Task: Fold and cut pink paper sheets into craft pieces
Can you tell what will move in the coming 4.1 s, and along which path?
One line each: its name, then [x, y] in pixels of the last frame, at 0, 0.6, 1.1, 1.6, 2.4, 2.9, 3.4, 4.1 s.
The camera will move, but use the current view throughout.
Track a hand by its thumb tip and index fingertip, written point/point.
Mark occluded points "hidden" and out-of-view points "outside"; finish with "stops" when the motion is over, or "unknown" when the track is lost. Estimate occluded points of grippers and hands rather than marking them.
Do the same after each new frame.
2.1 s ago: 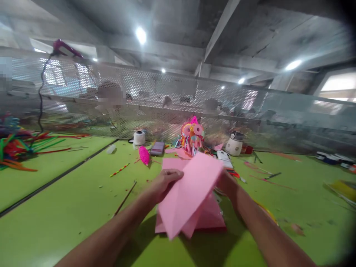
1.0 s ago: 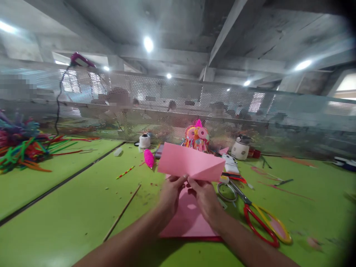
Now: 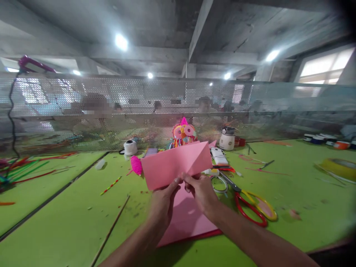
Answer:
folded pink paper sheet: [177, 165] [166, 160] [165, 160] [167, 160] [167, 161] [168, 162] [167, 162] [179, 171]
left hand: [180, 179]/[178, 177] [171, 174]/[167, 172] [168, 174]/[165, 173] [168, 175]/[167, 175] [169, 175]/[165, 174] [169, 176]/[167, 174] [166, 176]/[163, 172] [161, 172]/[160, 169]
right hand: [183, 174]/[187, 183] [198, 162]/[199, 163] [198, 168]/[198, 162] [199, 172]/[200, 174] [201, 165]/[201, 157] [198, 166]/[198, 176] [196, 171]/[193, 174] [197, 170]/[198, 170]

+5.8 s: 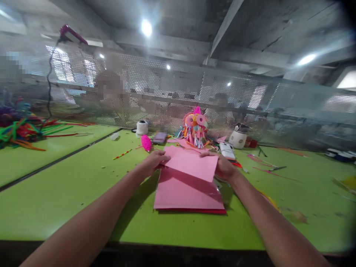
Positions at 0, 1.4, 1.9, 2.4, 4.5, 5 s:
folded pink paper sheet: [190, 163] hidden [181, 171] [182, 172] hidden hidden
red and black utility knife: [236, 164] [236, 164] [221, 157] [235, 147] [228, 181] [225, 181]
right hand: [204, 162]/[200, 160] [246, 163]/[250, 168] [226, 163]/[227, 163] [235, 156]/[233, 153] [231, 191]/[224, 185] [226, 190]/[220, 185]

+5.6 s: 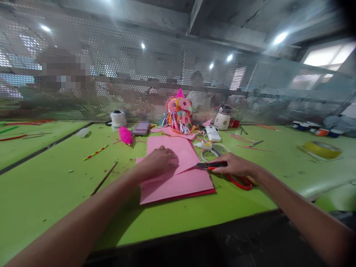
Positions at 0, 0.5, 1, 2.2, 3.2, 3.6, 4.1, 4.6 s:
folded pink paper sheet: [168, 165] [169, 168] [170, 168] [171, 167] [171, 166] [171, 166] [175, 163] [178, 163]
red and black utility knife: [212, 165] [210, 164] [207, 165] [207, 166] [199, 168] [198, 171] [206, 165] [203, 166]
left hand: [178, 165]/[174, 168] [178, 162]/[177, 163] [178, 161]/[179, 160] [177, 161]/[179, 160] [178, 161]/[179, 161] [178, 161]/[180, 159] [179, 157]/[178, 152] [177, 161]/[178, 164]
right hand: [214, 172]/[209, 168] [211, 169]/[205, 166] [211, 172]/[206, 168] [209, 171]/[207, 170] [203, 174]/[199, 172] [203, 176]/[200, 174] [208, 171]/[205, 169] [204, 172]/[202, 170]

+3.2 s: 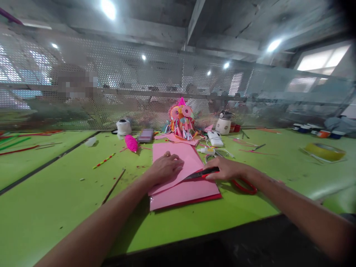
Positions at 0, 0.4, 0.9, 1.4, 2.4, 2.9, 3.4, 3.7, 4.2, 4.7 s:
folded pink paper sheet: [176, 172] [177, 172] [180, 169] [183, 169] [183, 178] stops
red and black utility knife: [204, 174] [204, 176] [210, 170] [207, 171] [208, 175] [208, 176] [209, 178] [205, 178] [203, 179] [200, 180]
left hand: [183, 166]/[183, 166] [183, 166]/[185, 164] [184, 163]/[182, 158] [183, 167]/[183, 169] [187, 189]/[187, 180] [184, 187]/[186, 175] [181, 182]/[186, 175] stops
right hand: [208, 179]/[204, 177] [209, 180]/[205, 179] [213, 176]/[210, 174] [210, 177]/[207, 176] [213, 181]/[213, 178] [212, 182]/[212, 178] [212, 185]/[212, 180] [210, 185]/[210, 179] [208, 186]/[208, 180] [205, 188]/[207, 182]

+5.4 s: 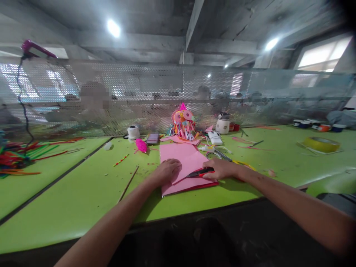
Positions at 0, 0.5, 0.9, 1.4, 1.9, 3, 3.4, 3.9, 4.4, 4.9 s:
folded pink paper sheet: [185, 167] [185, 167] [185, 167] [184, 168] [185, 168] [187, 167] [188, 165] [188, 168] [182, 155] [180, 149]
red and black utility knife: [201, 172] [200, 172] [196, 174] [194, 175] [191, 180] [202, 147] [211, 147] [204, 151] [206, 151] [209, 152]
left hand: [181, 168]/[183, 168] [181, 169]/[183, 168] [181, 168]/[183, 169] [181, 168]/[183, 169] [181, 168]/[183, 167] [185, 164]/[176, 164] [188, 161]/[184, 161] [195, 162]/[187, 159] [185, 144]/[180, 145] [178, 140]/[176, 137]
right hand: [205, 177]/[206, 174] [202, 178]/[204, 175] [201, 179]/[202, 177] [199, 181]/[200, 178] [199, 186]/[201, 182] [203, 153]/[206, 151] [211, 151]/[212, 149] [206, 155]/[207, 153] [207, 153]/[206, 153] [190, 141]/[194, 148]

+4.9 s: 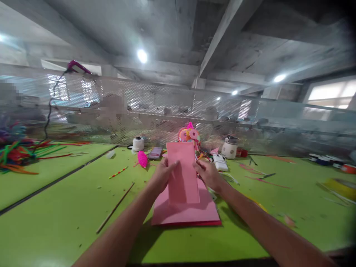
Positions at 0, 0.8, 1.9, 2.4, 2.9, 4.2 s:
red and black utility knife: [214, 181] [226, 188] stops
left hand: [182, 162]/[180, 158] [187, 167]/[188, 172] [179, 164]/[180, 165] [178, 163]/[179, 165] unknown
right hand: [194, 165]/[197, 173] [199, 168]/[202, 179] [196, 172]/[193, 170] [192, 175]/[195, 182] [196, 177]/[188, 165] [191, 177]/[190, 182]

